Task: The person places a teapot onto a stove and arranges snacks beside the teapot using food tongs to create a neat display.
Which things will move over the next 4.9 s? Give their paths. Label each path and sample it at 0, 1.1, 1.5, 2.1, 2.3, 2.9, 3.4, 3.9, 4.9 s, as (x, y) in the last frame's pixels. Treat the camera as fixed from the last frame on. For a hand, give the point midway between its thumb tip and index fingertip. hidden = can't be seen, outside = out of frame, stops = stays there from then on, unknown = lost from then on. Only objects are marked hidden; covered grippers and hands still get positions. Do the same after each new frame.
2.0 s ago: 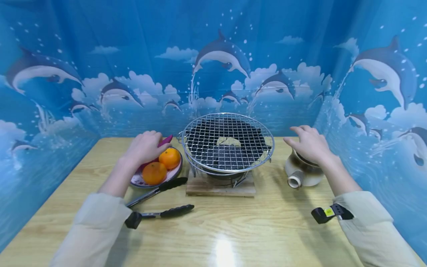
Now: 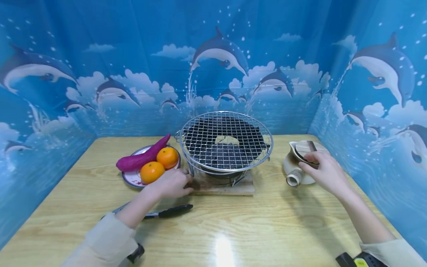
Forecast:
right hand: (302, 160) (304, 175) (302, 177) (298, 176) (296, 175) (297, 171) (291, 169) (297, 173) (297, 178)

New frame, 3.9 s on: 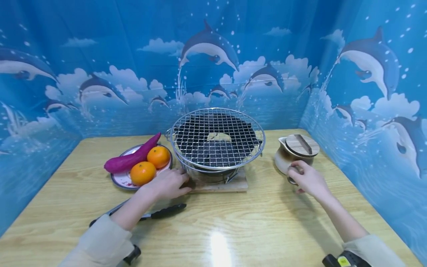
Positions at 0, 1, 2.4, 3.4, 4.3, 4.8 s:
right hand: (289, 167) (290, 172) (297, 172) (300, 173) (305, 175) (302, 171)

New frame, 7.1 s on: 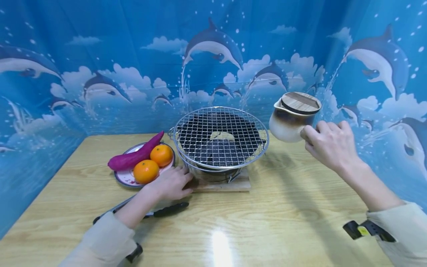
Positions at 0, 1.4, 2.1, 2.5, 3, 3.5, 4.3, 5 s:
ceramic teapot with wooden lid: (294, 117) (285, 100) (273, 99) (268, 99) (262, 101) (256, 103) (250, 104) (248, 106)
right hand: (311, 134) (304, 121) (294, 117) (287, 117) (281, 117) (275, 119) (268, 119) (267, 119)

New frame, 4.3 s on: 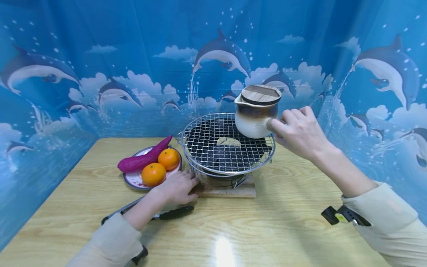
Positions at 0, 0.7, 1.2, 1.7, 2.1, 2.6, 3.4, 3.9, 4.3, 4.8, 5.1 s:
left hand: (197, 191) (197, 191) (197, 190) (197, 191) (197, 191) (197, 191) (198, 190) (190, 188) (186, 188) (181, 191) (174, 198)
right hand: (274, 126) (273, 126) (272, 127) (271, 127) (271, 128) (278, 130) (287, 149) (277, 170) (265, 184) (255, 196) (250, 201)

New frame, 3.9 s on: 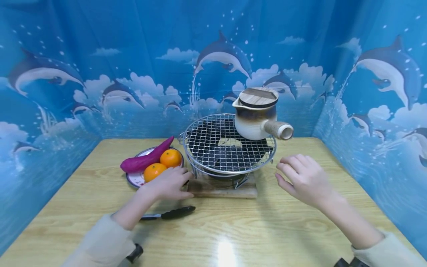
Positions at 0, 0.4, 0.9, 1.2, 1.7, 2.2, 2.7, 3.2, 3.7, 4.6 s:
metal food tongs with black tips: (155, 216) (155, 216) (155, 216) (155, 216) (155, 216) (155, 216) (155, 216) (156, 201) stops
left hand: (192, 188) (187, 188) (182, 191) (175, 198) (172, 199) (169, 202) (168, 204) (166, 205) (166, 207) (161, 203)
right hand: (277, 170) (266, 184) (256, 196) (251, 201) stops

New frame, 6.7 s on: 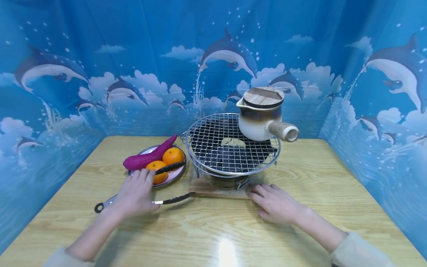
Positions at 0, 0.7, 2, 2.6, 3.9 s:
metal food tongs with black tips: (148, 191) (142, 187) (126, 185) (121, 186) (121, 184)
left hand: (157, 189) (151, 183) (136, 181) (131, 181) (131, 182)

